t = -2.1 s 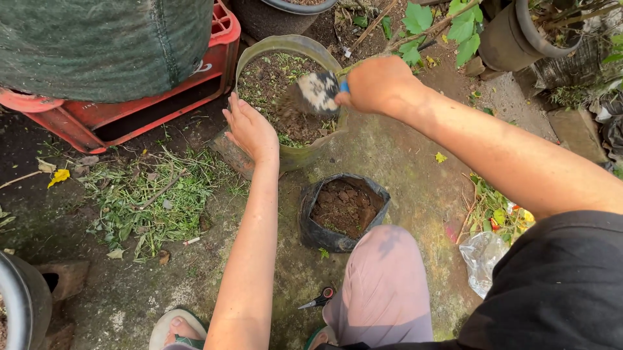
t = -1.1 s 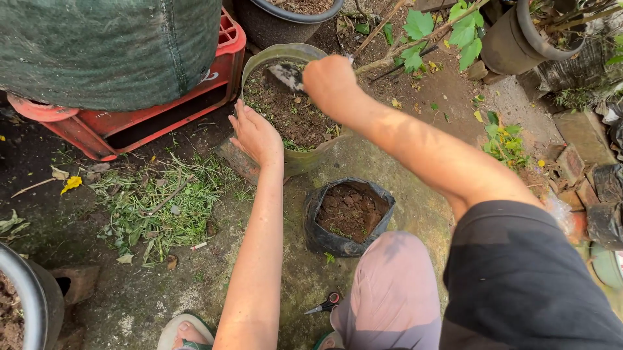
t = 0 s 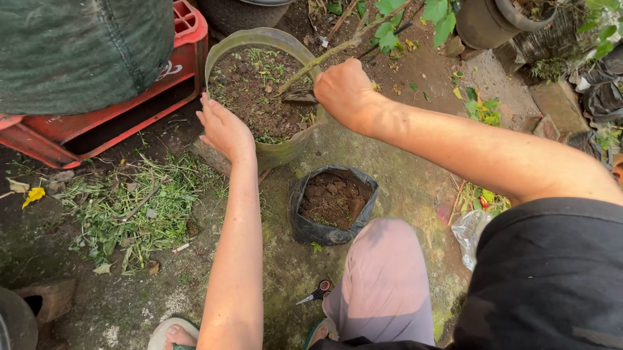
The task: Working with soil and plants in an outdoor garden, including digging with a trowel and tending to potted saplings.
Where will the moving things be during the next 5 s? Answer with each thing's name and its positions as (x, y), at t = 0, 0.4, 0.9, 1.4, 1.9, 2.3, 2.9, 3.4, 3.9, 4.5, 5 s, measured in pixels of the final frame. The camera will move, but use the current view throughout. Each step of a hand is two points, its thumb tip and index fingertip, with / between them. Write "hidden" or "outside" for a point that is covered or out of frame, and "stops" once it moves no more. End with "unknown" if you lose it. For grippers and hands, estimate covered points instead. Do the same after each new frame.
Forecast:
metal trowel with blue handle: (309, 96) (314, 102) (370, 109) (346, 85) (322, 88) (315, 81) (297, 50) (269, 46) (272, 60) (252, 64) (245, 63)
left hand: (212, 100)/(203, 90) (207, 99)/(196, 89) (309, 59)/(312, 23) (317, 62)/(317, 56) (216, 58)/(189, 39) (208, 76)/(195, 63) (204, 81)/(196, 67) (203, 81)/(198, 66) (200, 81)/(193, 65) stops
right hand: (337, 91)/(342, 84) (328, 104)/(346, 93) (380, 122)/(399, 113) (350, 93)/(381, 98) (342, 101)/(346, 104) (320, 89)/(334, 85) (316, 61)/(334, 64) (288, 51)/(296, 49) (297, 71)/(302, 71) (281, 65)/(287, 62) (247, 31)/(252, 31)

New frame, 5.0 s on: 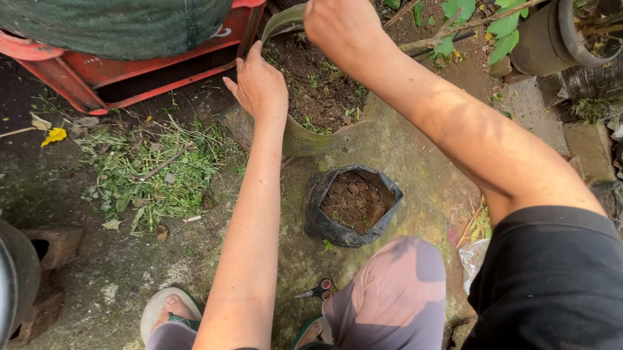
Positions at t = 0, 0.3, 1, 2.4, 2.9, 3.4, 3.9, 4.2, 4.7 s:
metal trowel with blue handle: (316, 52) (313, 51) (340, 27) (335, 111) (346, 70) (336, 89) (334, 82) (341, 69) (344, 83)
left hand: (262, 60)/(257, 42) (261, 59)/(256, 40) (263, 62)/(258, 44) (266, 64)/(251, 49) (257, 64)/(254, 54) (260, 64)/(260, 53) stops
right hand: (326, 18)/(331, 20) (345, 39)/(349, 39) (359, 33)/(375, 27) (349, 121)/(364, 106) (358, 83)/(395, 83) (350, 104)/(376, 83) (347, 98)/(369, 87) (358, 92)/(384, 73) (359, 102)/(383, 84)

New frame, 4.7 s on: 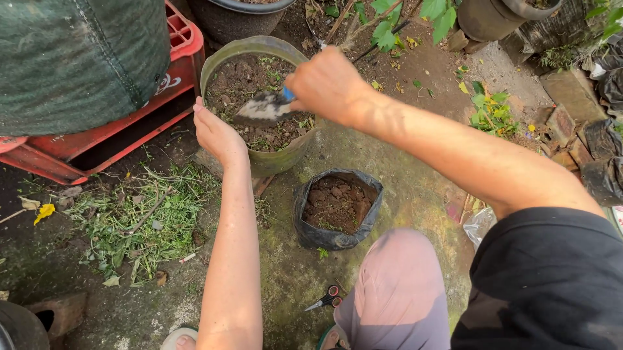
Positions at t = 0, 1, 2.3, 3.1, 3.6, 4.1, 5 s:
metal trowel with blue handle: (273, 104) (338, 91) (285, 72) (237, 62) (236, 69) (253, 114) (273, 77)
right hand: (292, 117)/(308, 94) (346, 102)/(380, 86) (319, 70)/(321, 74) (277, 62)/(276, 66) (275, 68)/(277, 72) (291, 106)/(300, 106) (299, 95)/(314, 78)

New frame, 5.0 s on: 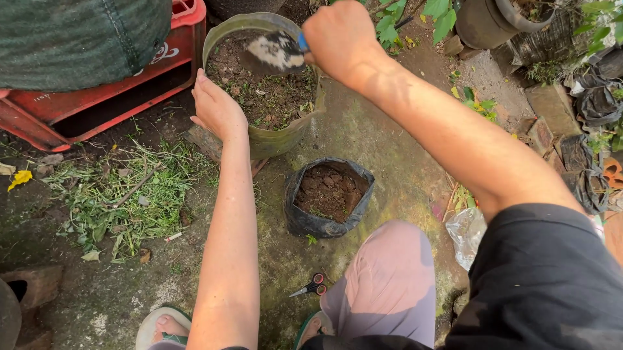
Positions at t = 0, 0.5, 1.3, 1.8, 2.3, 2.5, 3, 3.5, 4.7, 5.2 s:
metal trowel with blue handle: (285, 50) (285, 76) (307, 76) (330, 76) (312, 82) (320, 93) (322, 71) (329, 82) (327, 93) (328, 95)
left hand: (201, 77)/(199, 66) (201, 79)/(200, 69) (198, 78)/(196, 68) (198, 80)/(196, 71) (198, 78)/(196, 68) (197, 78)/(194, 69) (216, 75)/(198, 56) (215, 67)/(203, 49) (276, 94)/(262, 64) (278, 79)/(260, 53)
right hand: (310, 71)/(327, 54) (319, 63)/(319, 68) (337, 68)/(339, 64) (339, 87)/(367, 70) (349, 100)/(348, 93) (352, 101)/(360, 100) (347, 82)/(349, 86) (350, 95)/(355, 103) (334, 113)/(337, 121) (338, 116)/(341, 124)

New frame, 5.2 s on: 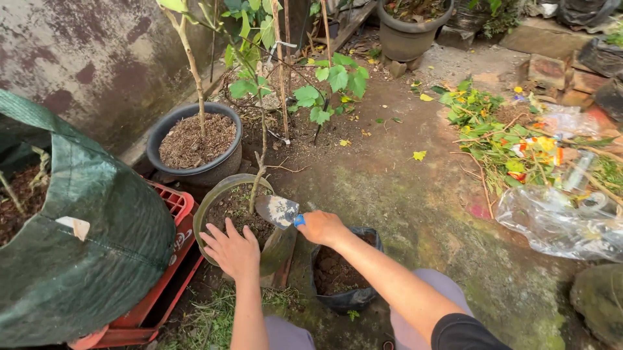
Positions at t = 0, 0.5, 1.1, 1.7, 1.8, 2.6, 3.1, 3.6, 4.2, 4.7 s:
metal trowel with blue handle: (285, 215) (278, 217) (270, 206) (270, 190) (267, 184) (248, 194) (248, 198) (269, 219) (234, 220) (216, 233)
left hand: (245, 228)/(225, 219) (243, 234)/(224, 221) (240, 236)/(224, 219) (249, 187)/(240, 183) (244, 189)/(239, 189) (247, 192)/(241, 191) (246, 191)/(241, 191) (163, 233)/(157, 225) (161, 242)/(164, 239) (156, 245)/(158, 238)
right hand: (299, 226)/(309, 227) (286, 230)/(305, 229) (288, 201)/(296, 193) (291, 189)/(289, 177) (290, 187)/(289, 175) (272, 200)/(273, 200) (270, 201)/(272, 202) (285, 218)/(276, 206) (246, 215)/(250, 209) (232, 217)/(225, 217)

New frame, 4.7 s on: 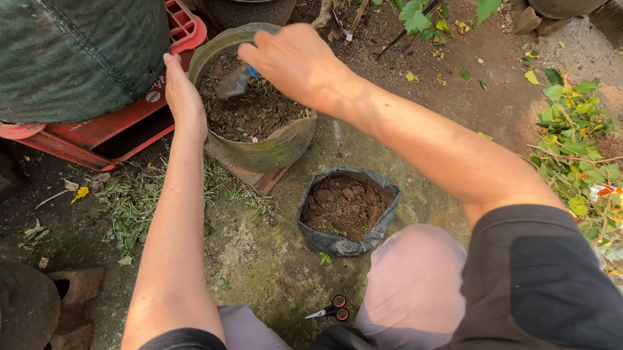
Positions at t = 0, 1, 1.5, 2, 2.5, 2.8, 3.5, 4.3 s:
metal trowel with blue handle: (241, 78) (272, 88) (260, 62) (252, 66) (254, 87) (279, 80) (290, 82) (290, 82)
left hand: (166, 56)/(173, 54) (167, 56)/(171, 54) (180, 56)/(179, 52) (187, 55)/(187, 51) (179, 56)/(180, 49) (180, 58)/(180, 52) (164, 54)/(168, 50) (168, 41)/(167, 32)
right hand: (270, 60)/(261, 54) (302, 79)/(293, 67) (281, 52)/(277, 42) (269, 60)/(264, 59) (258, 82)/(248, 73) (288, 87)/(288, 71) (219, 118)/(224, 113) (219, 131)/(210, 126)

